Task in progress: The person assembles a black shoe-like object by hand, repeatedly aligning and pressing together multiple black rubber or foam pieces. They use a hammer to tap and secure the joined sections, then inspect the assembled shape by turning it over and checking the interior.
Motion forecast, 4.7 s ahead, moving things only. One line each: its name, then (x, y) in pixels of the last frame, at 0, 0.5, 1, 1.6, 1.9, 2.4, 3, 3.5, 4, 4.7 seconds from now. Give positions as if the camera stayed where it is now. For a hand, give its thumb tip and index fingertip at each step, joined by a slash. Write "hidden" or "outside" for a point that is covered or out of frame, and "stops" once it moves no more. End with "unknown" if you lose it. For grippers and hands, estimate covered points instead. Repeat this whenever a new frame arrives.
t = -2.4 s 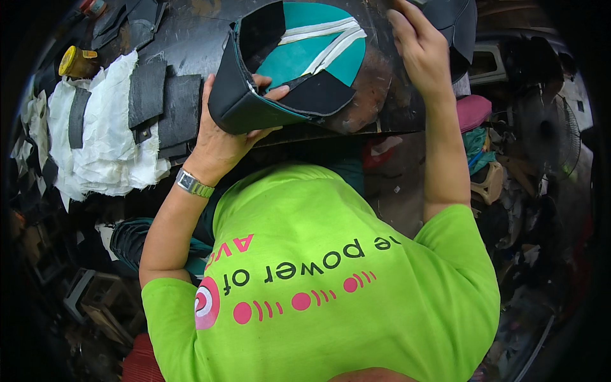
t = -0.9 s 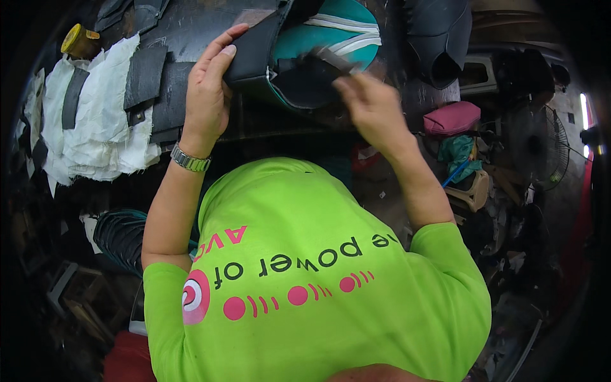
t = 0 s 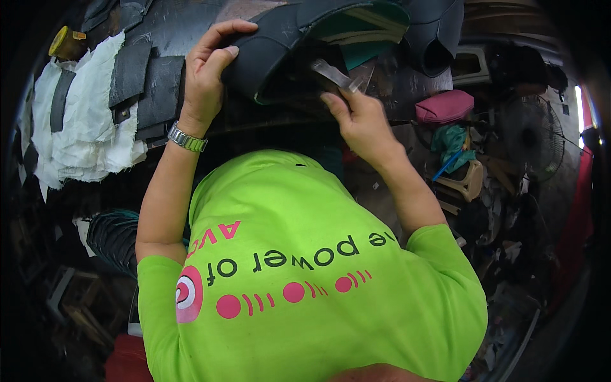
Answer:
assembled black shoe upper with teal lining: (304, 48) (305, 43) (304, 38) (269, 36) (260, 14) (282, 76) (267, 86) (270, 83) (271, 84) (296, 86)
hammer with wooden handle: (339, 84) (351, 96) (349, 38) (363, 22) (381, 35) stops
left hand: (228, 50)/(250, 26) (229, 42)/(250, 21) (239, 29)/(256, 17) (180, 46)/(200, 26) (152, 30)/outside (220, 61)/(232, 48) (227, 77)/(216, 55) (240, 72)/(231, 49) (244, 72)/(230, 47) (269, 77)/(258, 26)
right hand: (328, 96)/(329, 75) (348, 116)/(346, 86) (347, 46)/(353, 28) (351, 33)/(356, 22) (261, 89)/(254, 50) (333, 46)/(317, 39) (312, 70)/(305, 52) (307, 50)/(311, 6) (274, 57)/(269, 44) (314, 47)/outside

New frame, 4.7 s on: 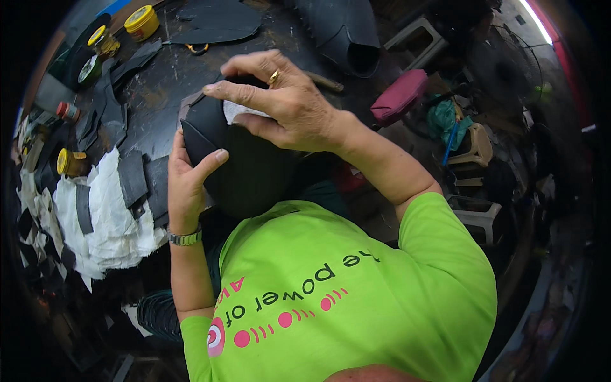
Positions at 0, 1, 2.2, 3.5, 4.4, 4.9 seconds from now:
assembled black shoe upper with teal lining: (239, 153) (351, 34) (346, 40) stops
black V-notched shoe front piece with teal lining: (218, 21) (218, 21) (186, 66) (189, 131) (238, 166) (228, 155)
long black shoe heel piece: hidden hidden (96, 109) (105, 104) (181, 118) (181, 118)
left hand: (225, 152)/(205, 116) (236, 178)/(230, 163) (235, 185)/(230, 187) (113, 113)/(110, 107) (245, 183)/(237, 153) (237, 173)/(223, 159)
right hand: (241, 118)/(209, 92) (353, 58)/(387, 47) (264, 68)/(256, 57) (243, 104)/(241, 92) (264, 152)/(257, 136) (250, 144)/(245, 127)

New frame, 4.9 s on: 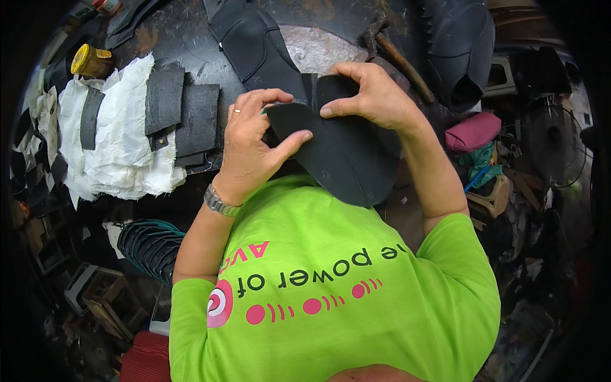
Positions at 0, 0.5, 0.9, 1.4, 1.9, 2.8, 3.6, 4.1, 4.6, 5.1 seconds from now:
black V-notched shoe front piece with teal lining: (342, 145) (335, 130) (333, 127) (331, 126) (332, 124) (334, 129) (341, 132) (343, 131) (334, 137) (332, 128)
left hand: (299, 138)/(288, 115) (300, 124)/(291, 97) (299, 122)/(287, 103) (295, 115)/(283, 103) (300, 112)/(288, 99) (309, 112)/(285, 96) (308, 109)/(290, 87) (306, 105)/(292, 81) (302, 104)/(279, 80) (288, 110)/(277, 105)
right hand: (326, 112)/(326, 90) (319, 105)/(316, 78) (317, 106)/(313, 79) (319, 104)/(315, 81) (320, 101)/(318, 81) (322, 82)/(321, 63) (309, 73)/(311, 66) (311, 60)/(318, 42) (321, 110)/(314, 87) (321, 117)/(314, 99)

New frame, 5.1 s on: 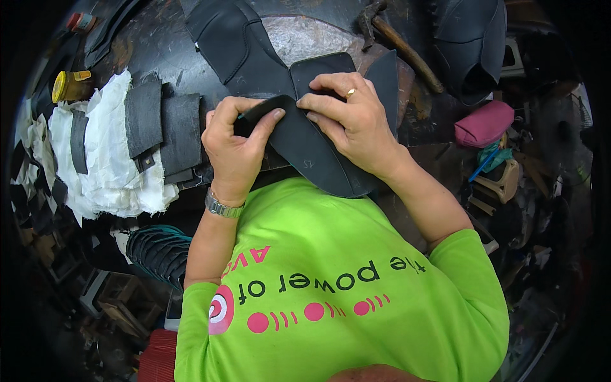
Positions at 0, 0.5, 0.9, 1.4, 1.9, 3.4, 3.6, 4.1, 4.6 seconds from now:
black V-notched shoe front piece with teal lining: (323, 138) (316, 139) (316, 141) (317, 142) (316, 140) (325, 125) (329, 127) (330, 139) (330, 133)
long black shoe heel piece: (235, 46) (235, 46) (235, 46) (235, 46) (235, 46) (242, 31) (245, 29) (250, 38) (248, 36)
left hand: (277, 112)/(264, 109) (255, 104)/(248, 98) (254, 111)/(240, 104) (256, 115)/(224, 99) (258, 111)/(230, 99) (256, 65)/(240, 53) (290, 95)/(290, 63) (308, 114)/(297, 69) (306, 114)/(297, 70)
right hand: (315, 118)/(305, 99) (319, 129)/(295, 104) (318, 129)/(298, 107) (320, 129)/(298, 107) (322, 128)/(294, 104) (332, 81)/(330, 53) (326, 77)/(329, 54) (335, 85)/(337, 76) (315, 68)/(321, 58)

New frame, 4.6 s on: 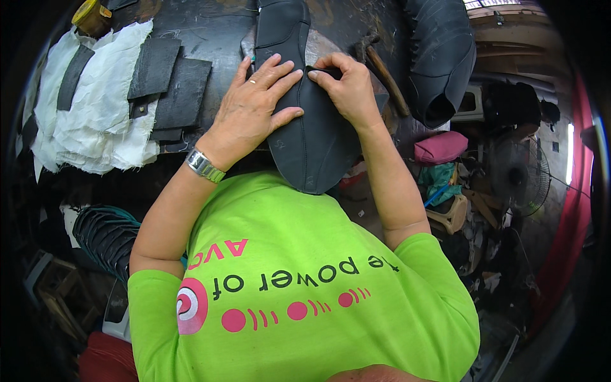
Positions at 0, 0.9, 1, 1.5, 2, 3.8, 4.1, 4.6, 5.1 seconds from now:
hammer with wooden handle: (383, 74) (381, 54) (402, 42) (346, 76) (388, 99) (326, 108) (337, 117) (346, 108) (348, 87)
long black shoe heel piece: (282, 27) (286, 18) (285, 19) (285, 24) (284, 36) stops
left hand: (295, 111)/(299, 71) (272, 69)/(278, 21) (271, 70)/(280, 22) (271, 70)/(282, 25) (275, 80)/(284, 33) (269, 61)/(264, 36) (273, 78)/(269, 39) (272, 77)/(271, 41) (273, 76)/(275, 41)
right hand: (312, 74)/(318, 67) (384, 63)/(387, 44) (394, 59)/(402, 38) (345, 89)/(348, 55) (367, 125)/(384, 90) (324, 126)/(328, 94) (333, 132)/(338, 108) (346, 122)/(351, 97) (345, 110)/(351, 87)

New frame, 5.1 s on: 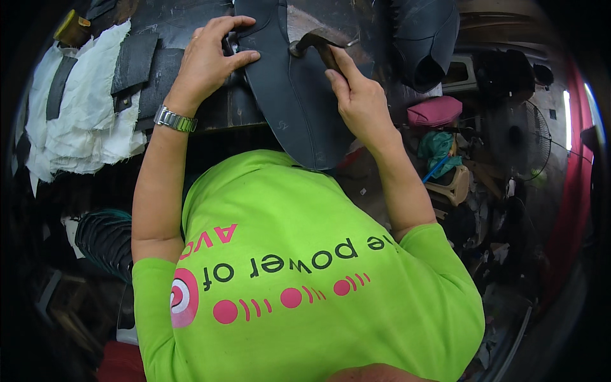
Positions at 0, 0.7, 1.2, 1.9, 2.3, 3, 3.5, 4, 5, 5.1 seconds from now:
hammer with wooden handle: (327, 53) (359, 56) (306, 16) (351, 1) stops
black V-notched shoe front piece with teal lining: (300, 107) (304, 108) (300, 105) (318, 126) (313, 104) (263, 109) (262, 120) (269, 159) stops
long black shoe heel piece: (262, 17) (264, 18) outside (243, 22) outside outside outside (232, 15) (243, 12) (243, 11)
left hand: (253, 55)/(251, 21) (252, 56)/(252, 23) (234, 42)/(232, 16) (356, 88)/(336, 66) (315, 42)/(278, 36) (248, 3)/(254, 11) (244, 10)/(248, 14) (231, 33)/(228, 54) (250, 24)/(250, 45) (249, 24)/(249, 43)
right hand: (329, 78)/(333, 56) (347, 82)/(350, 55) (309, 36)/(308, 17) outside outside (352, 20)/(337, 14) (294, 136)/(278, 117) (348, 73)/(346, 36) (515, 161)/(452, 134) (313, 212)/(293, 128)

